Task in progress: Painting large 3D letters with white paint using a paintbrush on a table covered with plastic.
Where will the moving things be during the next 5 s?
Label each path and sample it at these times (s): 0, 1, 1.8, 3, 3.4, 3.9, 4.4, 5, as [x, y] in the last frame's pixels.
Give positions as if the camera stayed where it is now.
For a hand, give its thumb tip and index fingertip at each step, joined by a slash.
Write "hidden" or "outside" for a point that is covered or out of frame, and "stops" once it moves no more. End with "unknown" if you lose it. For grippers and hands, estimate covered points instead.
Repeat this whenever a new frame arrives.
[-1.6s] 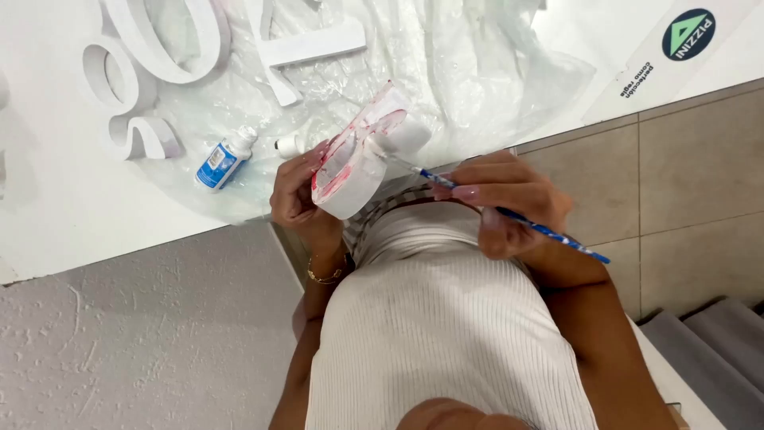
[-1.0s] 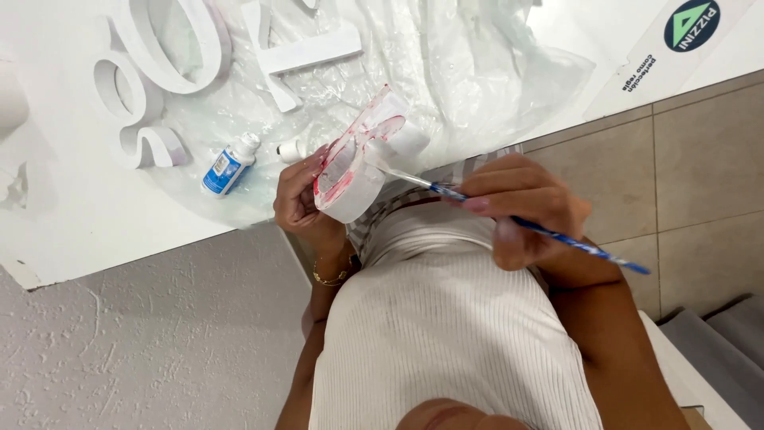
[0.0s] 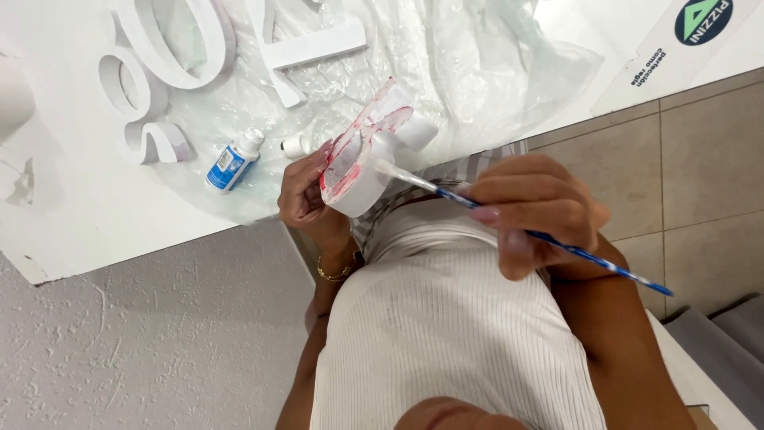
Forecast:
blue-handled paintbrush: [523, 229] [515, 242] [501, 263] [508, 213] [510, 231] [500, 252] [521, 239] [499, 224]
right hand: [492, 240]/[474, 218] [484, 258]/[461, 232] [479, 292]/[463, 244] [488, 222]/[474, 204] [487, 245]/[462, 212] [481, 288]/[456, 221] [493, 274]/[475, 213] [489, 208]/[467, 202]

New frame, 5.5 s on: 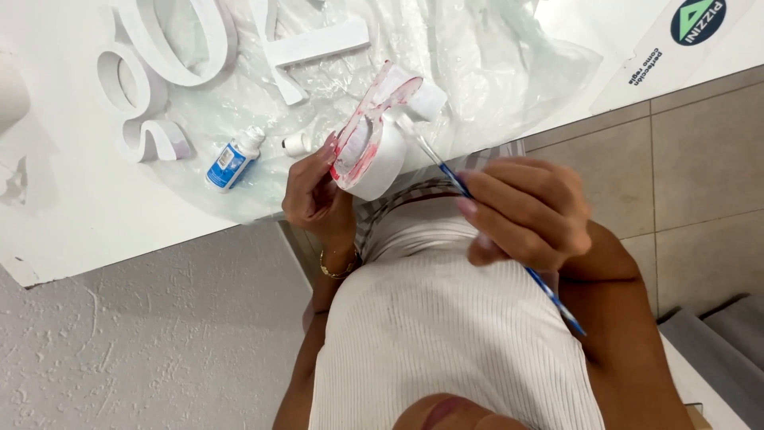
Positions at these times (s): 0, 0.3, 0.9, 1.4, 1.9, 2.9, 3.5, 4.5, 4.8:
white 3D letter R with red-stained back: [382, 129] [388, 127] [391, 122] [388, 115] [396, 83] [370, 95] stops
blue-handled paintbrush: [489, 225] [553, 231] [572, 155] [655, 171] [594, 148] [442, 142] [377, 217] [497, 133] [578, 69]
small white paint bottle with blue label: [233, 160] [233, 160] [233, 160] [233, 160] [233, 160] [233, 160] [262, 180] [237, 173] [233, 171]
left hand: [351, 161]/[328, 154] [353, 167]/[342, 167] [356, 163]/[353, 170] [357, 165]/[334, 157] [376, 140]/[316, 102] [250, 158]/[207, 145] [276, 181]/[247, 178] [243, 174]/[219, 164] [365, 184]/[341, 169]
right hand: [474, 252]/[471, 204] [537, 205]/[528, 224] [537, 142]/[514, 132] [694, 178]/[688, 168] [604, 144]/[598, 135] [433, 139]/[427, 129] [367, 213]/[350, 209] [513, 132]/[518, 128] [602, 84]/[588, 53]

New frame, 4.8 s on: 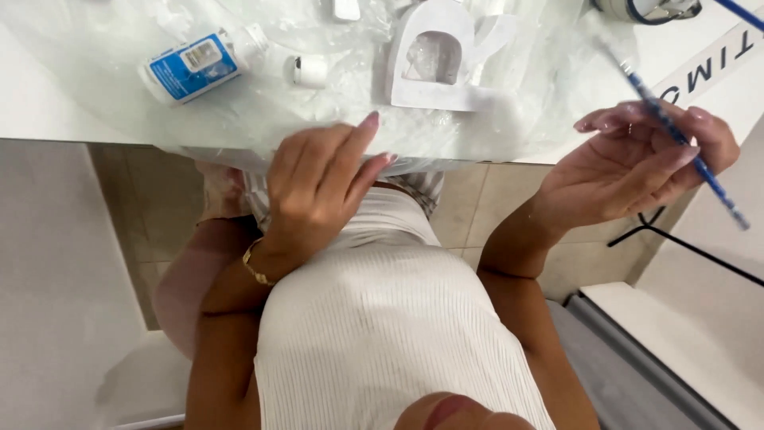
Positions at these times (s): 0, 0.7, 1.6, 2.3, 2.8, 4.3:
white 3D letter R with red-stained back: [446, 60] [460, 64] [581, 78] [535, 64] [531, 53] [493, 39]
blue-handled paintbrush: [672, 131] [531, 138] [664, 233] [669, 205] [666, 225] [701, 199]
left hand: [388, 151]/[373, 123] [434, 132]/[388, 95] [495, 79]/[527, 86] [505, 92]/[507, 106] [482, 86]/[499, 110] [437, 86]/[472, 104]
right hand: [690, 152]/[688, 123] [497, 176]/[511, 153] [676, 237]/[660, 224] [649, 195]/[628, 174] [626, 202]/[622, 191] [663, 173]/[650, 162]

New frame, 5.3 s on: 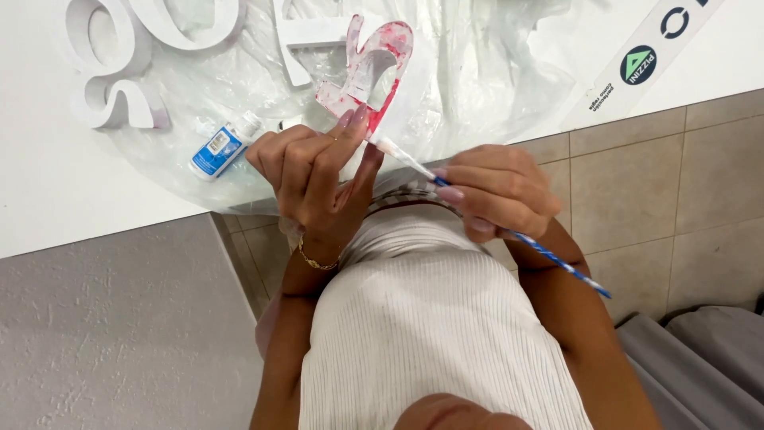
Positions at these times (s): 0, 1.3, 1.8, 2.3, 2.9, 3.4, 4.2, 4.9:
white 3D letter R with red-stained back: [377, 81] [376, 89] [375, 88] [371, 102] [405, 115] [389, 104] stops
blue-handled paintbrush: [492, 216] [511, 200] [582, 131] [662, 161] [646, 163] [646, 161] [607, 167] [422, 199]
small white paint bottle with blue label: [222, 149] [222, 149] [222, 149] [222, 149] [222, 149] [222, 149] [222, 149] [256, 161]
left hand: [370, 135]/[364, 130] [358, 133]/[353, 137] [359, 139]/[350, 139] [345, 133]/[308, 120] [372, 134]/[348, 136] [360, 171]/[324, 170] [353, 156]/[324, 125] [271, 161]/[252, 157]
right hand: [478, 215]/[450, 190] [494, 183]/[466, 163] [531, 128]/[494, 130] [699, 183]/[665, 150] [647, 160]/[614, 144] [646, 153]/[620, 142] [599, 156]/[578, 144] [431, 203]/[401, 192]

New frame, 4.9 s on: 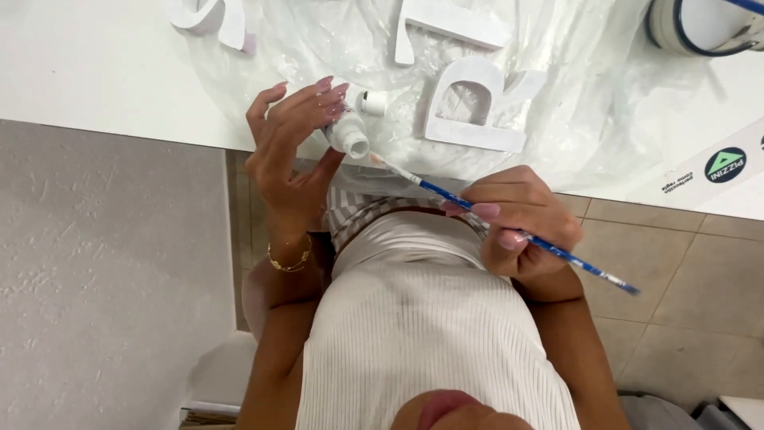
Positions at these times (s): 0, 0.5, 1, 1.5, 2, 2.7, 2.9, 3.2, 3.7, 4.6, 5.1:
blue-handled paintbrush: [504, 225] [493, 232] [481, 216] [501, 210] [512, 216] [510, 159] [514, 155] [528, 155] [528, 175] [517, 147] [499, 163]
small white paint bottle with blue label: [338, 122] [342, 126] [339, 126] [367, 117] [379, 114] [370, 118] [366, 117] [373, 114] [372, 118] [354, 111] [338, 115]
left hand: [351, 127]/[337, 117] [348, 126]/[339, 131] [349, 126]/[339, 134] [381, 115]/[375, 123] [391, 113]/[389, 120] [387, 119]/[386, 136] [384, 118]/[382, 136] [389, 114]/[381, 131] [391, 119]/[384, 136] [365, 106]/[364, 118] [352, 109]/[354, 122]
right hand: [514, 233]/[480, 209] [495, 240]/[472, 219] [491, 225]/[457, 201] [520, 221]/[492, 197] [535, 242]/[503, 213] [542, 159]/[513, 158] [546, 161]/[522, 157] [564, 165]/[541, 159] [550, 179]/[521, 170] [553, 152]/[529, 145] [517, 162]/[490, 153]

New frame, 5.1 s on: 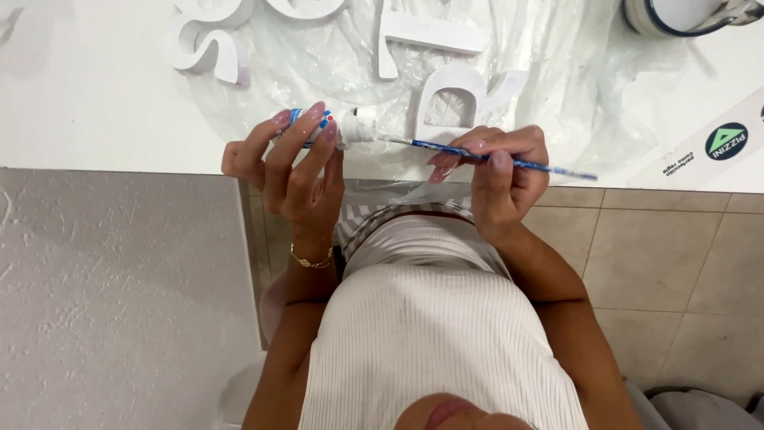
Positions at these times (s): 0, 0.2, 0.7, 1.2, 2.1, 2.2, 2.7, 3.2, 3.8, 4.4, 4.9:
white 3D letter R with red-stained back: [466, 103] [466, 103] [466, 103] [466, 103] [466, 103] [466, 103] [466, 103] [466, 103] [466, 103] [466, 103] [477, 118]
blue-handled paintbrush: [487, 156] [479, 134] [483, 128] [483, 136] [483, 240] [478, 239] [537, 255] [623, 138] [603, 144] [582, 178] [581, 182]
small white paint bottle with blue label: [325, 127] [335, 125] [343, 129] [344, 133] [354, 121] [356, 121] [321, 126] [295, 127] stops
left hand: [338, 119]/[340, 131] [349, 120]/[353, 133] [356, 126]/[366, 140] [362, 125]/[371, 138] [374, 123]/[351, 130] [376, 126]/[352, 133] [341, 129]/[313, 122] [332, 133]/[311, 123] [449, 164]/[423, 130] [451, 184]/[445, 161] [443, 158]/[446, 161]
right hand: [505, 153]/[478, 148] [511, 130]/[485, 133] [515, 125]/[494, 130] [523, 136]/[501, 137] [472, 246]/[451, 218] [464, 244]/[449, 214] [538, 241]/[519, 218] [658, 143]/[632, 134] [620, 138]/[601, 142] [603, 177]/[588, 179] [590, 180]/[568, 174]

